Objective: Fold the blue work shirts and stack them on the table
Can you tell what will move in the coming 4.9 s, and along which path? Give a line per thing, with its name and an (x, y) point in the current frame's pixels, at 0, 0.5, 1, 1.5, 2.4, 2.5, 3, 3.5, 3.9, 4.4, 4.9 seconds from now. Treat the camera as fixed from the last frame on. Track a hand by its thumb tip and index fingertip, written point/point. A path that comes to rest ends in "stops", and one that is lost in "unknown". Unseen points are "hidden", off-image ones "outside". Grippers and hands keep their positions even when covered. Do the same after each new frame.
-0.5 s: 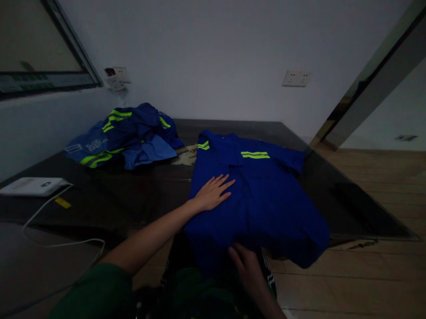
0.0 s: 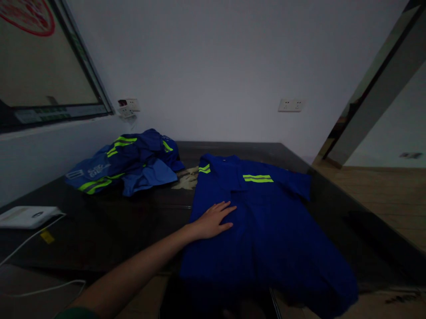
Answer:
blue work shirt with reflective stripes: (252, 213) (243, 210) (237, 199) (241, 206) (239, 200) (238, 198) (240, 205) (240, 204) (239, 201) (239, 199) (241, 204)
left hand: (231, 222)/(236, 207) (198, 159)/(202, 157) (207, 152)/(206, 159) (213, 156)/(208, 160) (209, 154)/(212, 153) (212, 159)/(215, 157) (217, 163)/(215, 158) (219, 164)/(220, 160) (220, 163)/(223, 159) (225, 189)/(226, 187) (228, 187)/(227, 190)
right hand: (221, 313)/(219, 300) (260, 207)/(255, 219) (242, 181)/(246, 179) (241, 179)/(240, 180) (241, 167)/(242, 162) (240, 168)/(241, 162) (244, 175)/(240, 168) (243, 170)/(241, 165) (244, 170)/(240, 168) (230, 190)/(228, 191) (233, 195)/(227, 195)

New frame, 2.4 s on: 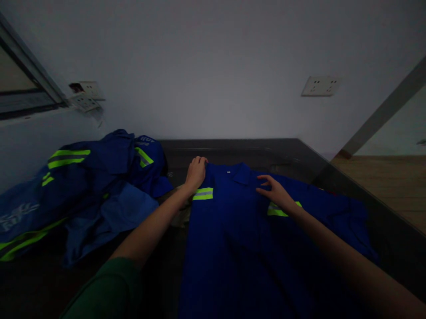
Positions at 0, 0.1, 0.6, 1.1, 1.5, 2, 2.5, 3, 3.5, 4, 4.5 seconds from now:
blue work shirt with reflective stripes: (256, 248) (255, 247) (257, 251) (257, 250) (261, 260) (266, 274) (269, 284) (270, 290) (268, 287) (263, 274) (265, 276)
left hand: (207, 167)/(211, 166) (212, 176)/(216, 171) (219, 181)/(216, 171) (223, 182)/(224, 174) (225, 186)/(229, 177) (238, 254)/(240, 245) (244, 245)/(241, 246) (244, 244)/(241, 245) (245, 248)/(246, 232) (223, 198)/(224, 187) (228, 208)/(232, 197)
right hand: (257, 189)/(257, 179) (256, 192)/(255, 180) (261, 203)/(255, 191) (260, 194)/(256, 185) (264, 201)/(257, 196) (246, 245)/(243, 248) (252, 259)/(242, 257) (252, 254)/(247, 253) (253, 246)/(248, 249) (227, 240)/(234, 237) (232, 244)/(239, 234)

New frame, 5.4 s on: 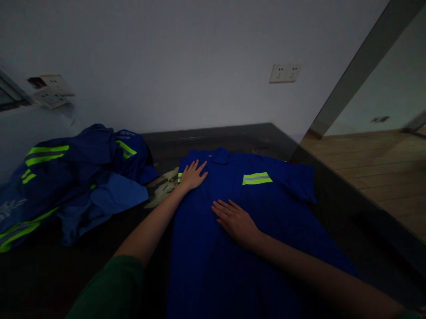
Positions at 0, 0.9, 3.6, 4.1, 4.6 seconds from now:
blue work shirt with reflective stripes: (236, 223) (229, 218) (230, 219) (212, 229) (219, 265)
left hand: (207, 173)/(205, 162) (202, 184)/(202, 175) (261, 145)/(259, 141) (188, 175)/(181, 163) unknown
right hand: (218, 220)/(209, 209) (208, 205)/(201, 196) unknown

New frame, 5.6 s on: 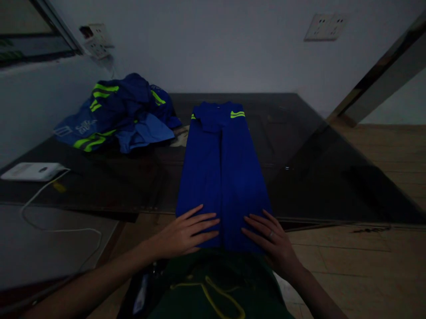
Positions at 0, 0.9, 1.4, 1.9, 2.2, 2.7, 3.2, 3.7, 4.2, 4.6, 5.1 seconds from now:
blue work shirt with reflective stripes: (221, 164) (221, 146) (219, 155) (222, 157) (221, 156) (217, 143) (218, 149) (218, 150) (218, 152) stops
left hand: (204, 247)/(219, 235) (210, 191)/(222, 182) (249, 173)/(259, 162) (249, 178)/(256, 175) (249, 177)/(258, 175) (208, 123)/(217, 119) (199, 130)/(212, 123) (204, 140)/(216, 135) (213, 141)/(221, 136) (215, 142)/(223, 136) (225, 139)/(228, 132)

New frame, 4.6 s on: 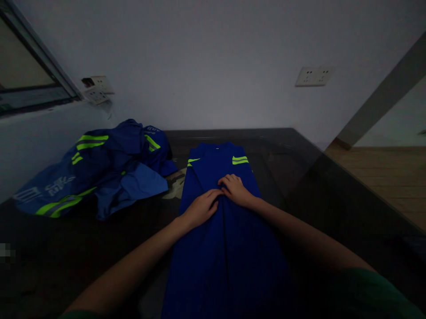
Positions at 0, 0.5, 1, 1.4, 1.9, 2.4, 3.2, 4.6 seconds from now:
blue work shirt with reflective stripes: (221, 213) (221, 212) (221, 210) (221, 212) (221, 212) (222, 213) (221, 212) (224, 247)
left hand: (218, 203)/(226, 194) (228, 197)/(232, 186) (226, 200)/(231, 187) (223, 183)/(226, 181) (226, 185)/(227, 186) (227, 190)/(228, 182) (228, 221)/(231, 203) outside
right hand: (223, 188)/(218, 185) (232, 170)/(230, 163) (231, 171)/(231, 163) (229, 171)/(228, 163) (230, 170)/(229, 165) (229, 172)/(229, 164) (222, 173)/(221, 165) outside

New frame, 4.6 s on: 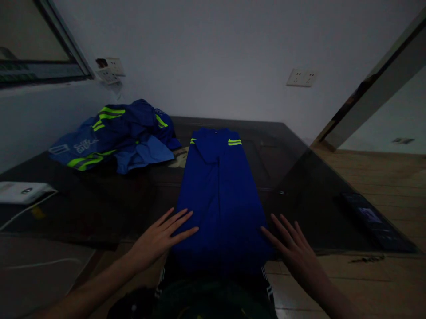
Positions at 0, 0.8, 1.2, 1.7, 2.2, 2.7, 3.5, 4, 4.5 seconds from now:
blue work shirt with reflective stripes: (218, 188) (222, 215) (222, 183) (221, 166) (220, 175) (219, 172) stops
left hand: (173, 232)/(197, 231) (154, 290)/(180, 288) unknown
right hand: (283, 245)/(263, 229) (295, 280)/(273, 271) unknown

